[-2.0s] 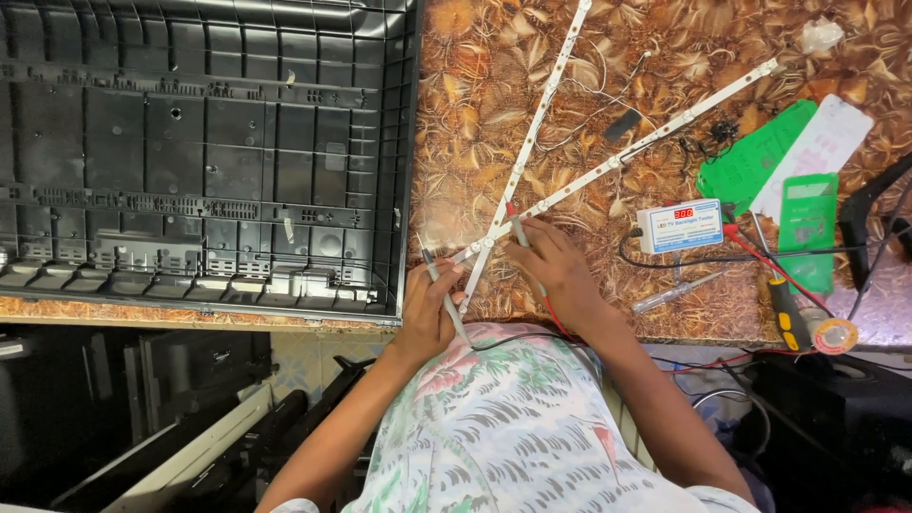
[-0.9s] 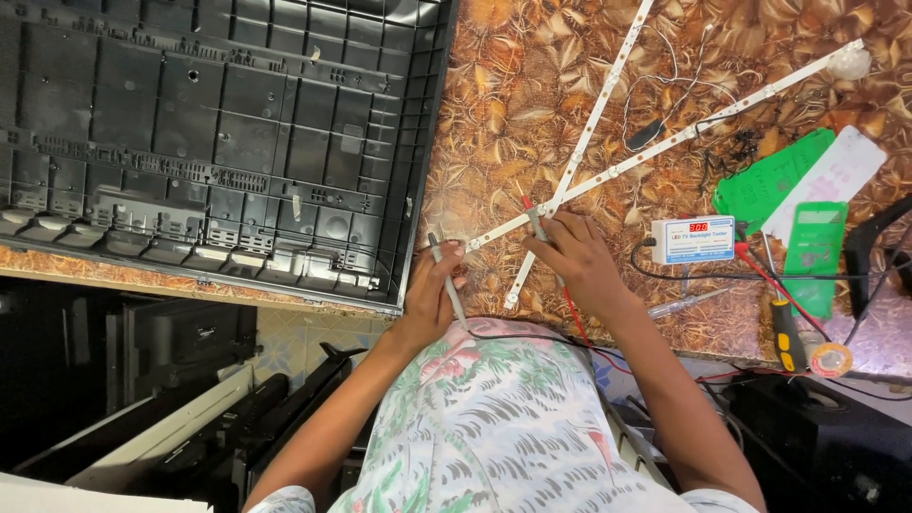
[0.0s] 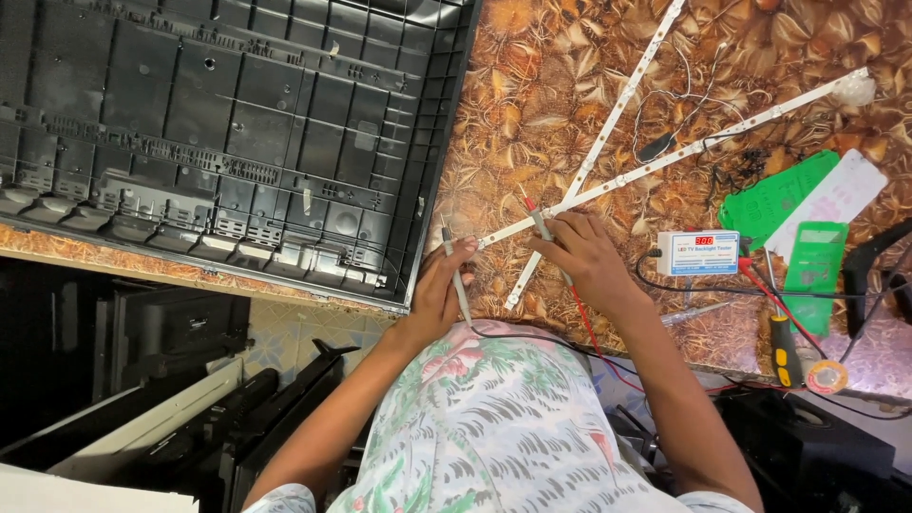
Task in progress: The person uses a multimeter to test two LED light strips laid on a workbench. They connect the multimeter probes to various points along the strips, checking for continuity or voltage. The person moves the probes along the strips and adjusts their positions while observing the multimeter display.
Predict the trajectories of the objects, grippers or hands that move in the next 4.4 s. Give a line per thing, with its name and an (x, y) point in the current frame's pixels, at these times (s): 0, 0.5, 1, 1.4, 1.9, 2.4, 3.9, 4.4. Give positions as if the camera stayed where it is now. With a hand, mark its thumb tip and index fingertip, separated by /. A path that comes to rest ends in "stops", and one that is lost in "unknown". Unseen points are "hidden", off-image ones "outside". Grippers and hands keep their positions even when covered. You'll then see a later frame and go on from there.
white LED strip: (608, 125) (605, 119) (580, 104) (563, 105) stops
grey test probe with red lead: (544, 232) (546, 207) (528, 156) (536, 223) (537, 271) stops
grey test probe with black lead: (457, 276) (459, 279) (451, 277) (450, 298) stops
left hand: (471, 276)/(473, 254) (472, 278)/(475, 254) (459, 274)/(462, 245) (466, 294)/(475, 260) (463, 298)/(476, 274) (462, 293)/(475, 271) stops
right hand: (551, 243)/(528, 242) (549, 214)/(528, 214) (529, 169)/(513, 168) (521, 227)/(502, 197) (510, 257)/(511, 252) (514, 259)/(516, 256) stops

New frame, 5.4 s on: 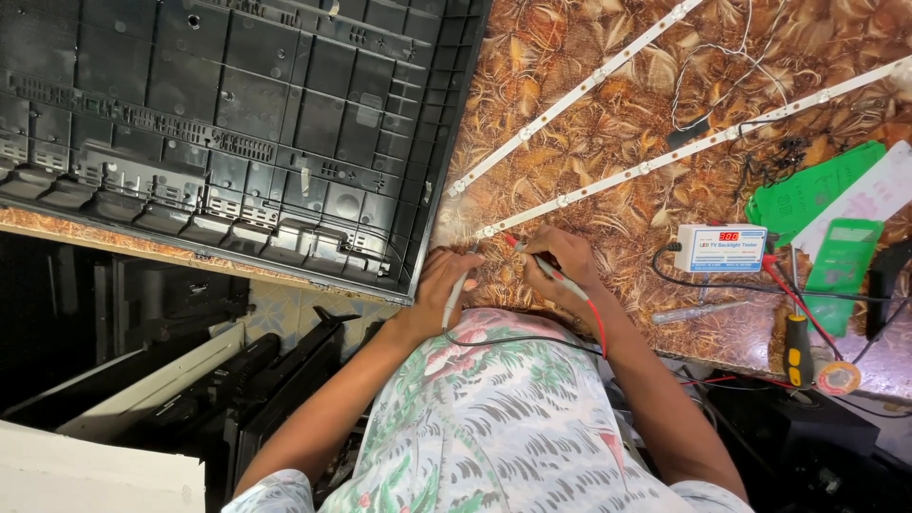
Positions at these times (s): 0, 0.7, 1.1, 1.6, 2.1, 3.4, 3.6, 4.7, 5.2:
grey test probe with red lead: (550, 269) (550, 270) (548, 270) (548, 271) (623, 242) (628, 246) (628, 246) (624, 246) (663, 240)
grey test probe with black lead: (456, 291) (454, 290) (455, 289) (456, 289) (509, 275) (539, 259) (540, 259) (542, 259) (547, 264)
left hand: (470, 285)/(485, 261) (470, 286)/(485, 259) (469, 285)/(484, 261) (469, 287)/(486, 261) (530, 269)/(546, 243) (558, 253)/(573, 230) (559, 254)/(573, 230) (559, 255)/(573, 231) (564, 262)/(579, 239)
right hand: (525, 251)/(527, 252) (522, 252)/(525, 252) (524, 254)/(526, 253) (525, 253)/(526, 252) (611, 217)/(611, 209) (609, 224)/(604, 222) (608, 226)/(604, 225) (605, 223)/(600, 223) (657, 222)/(658, 211)

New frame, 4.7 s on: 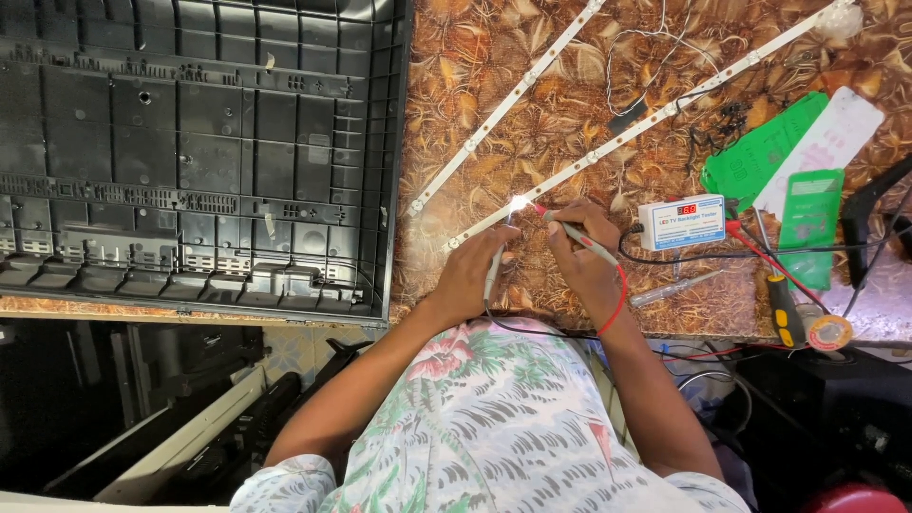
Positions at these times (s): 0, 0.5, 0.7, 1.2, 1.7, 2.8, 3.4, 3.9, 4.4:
white LED strip with black wire: (647, 124) (647, 124) (633, 128) (624, 136) (590, 155) stops
grey test probe with red lead: (579, 235) (611, 223) (610, 214) (598, 221) (580, 236) stops
grey test probe with black lead: (494, 262) (505, 266) (518, 268) (519, 263) (501, 255) (505, 247) stops
left hand: (509, 256)/(520, 230) (520, 261)/(531, 236) (534, 263)/(547, 238) (534, 260)/(550, 230) (513, 250)/(527, 218) (515, 238)/(530, 209) stops
right hand: (556, 216)/(553, 217) (601, 207)/(601, 196) (606, 203)/(610, 187) (594, 207)/(592, 194) (567, 217)/(561, 210) stops

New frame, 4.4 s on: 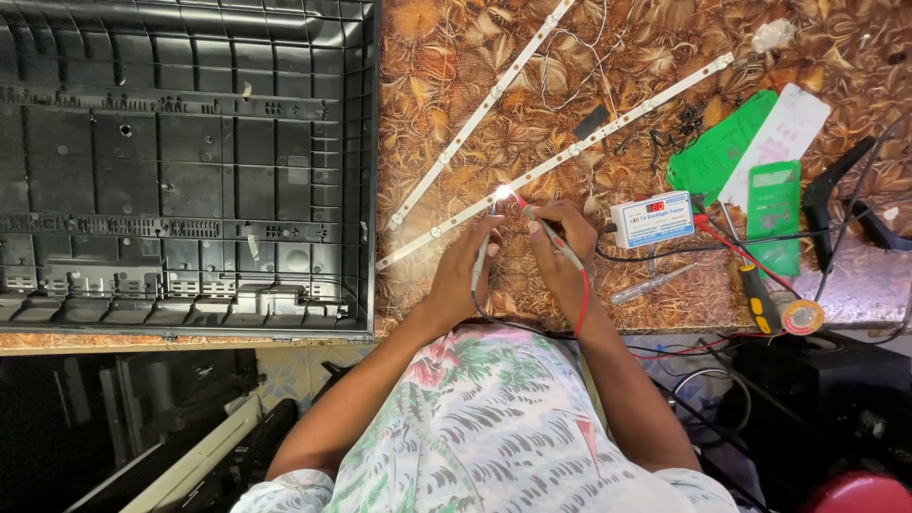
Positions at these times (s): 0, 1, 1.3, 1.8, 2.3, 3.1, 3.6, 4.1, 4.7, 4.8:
white LED strip with black wire: (556, 160) (550, 167) (533, 174) (483, 205) stops
grey test probe with red lead: (553, 235) (586, 205) (581, 209) (565, 235) (566, 234) (560, 233) stops
right hand: (537, 216)/(530, 214) (583, 200)/(587, 176) (577, 204)/(576, 183) (558, 219)/(544, 209) (561, 216)/(547, 209) (552, 218)/(540, 212) stops

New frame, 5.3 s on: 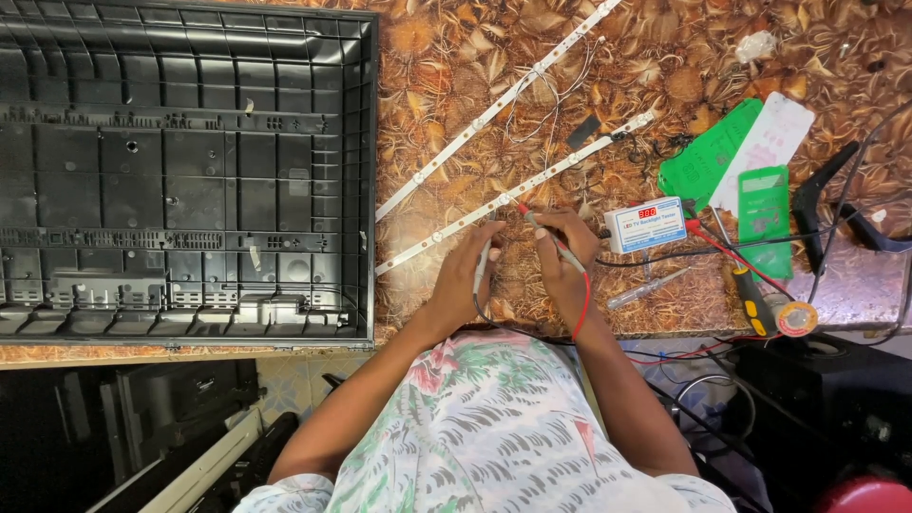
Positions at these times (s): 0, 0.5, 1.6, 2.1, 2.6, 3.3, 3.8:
white LED strip with black wire: (479, 214) (479, 214) (470, 215) (464, 221) (433, 237) stops
grey test probe with red lead: (553, 239) (569, 234) (578, 220) (582, 219) (577, 223) (583, 233) (581, 234)
grey test probe with black lead: (483, 258) (482, 259) (496, 243) (500, 232) (471, 240) (504, 235) (501, 234)
left hand: (491, 253)/(505, 220) (493, 251)/(504, 222) (503, 238)/(509, 204) (508, 228)/(513, 196) (479, 234)/(483, 201) (515, 223)/(531, 196) (513, 222)/(527, 200)
right hand: (547, 221)/(535, 219) (568, 219)/(559, 209) (575, 213)/(576, 195) (577, 211)/(579, 193) (568, 213)/(573, 198) (574, 214)/(572, 215) (569, 215)/(567, 216)

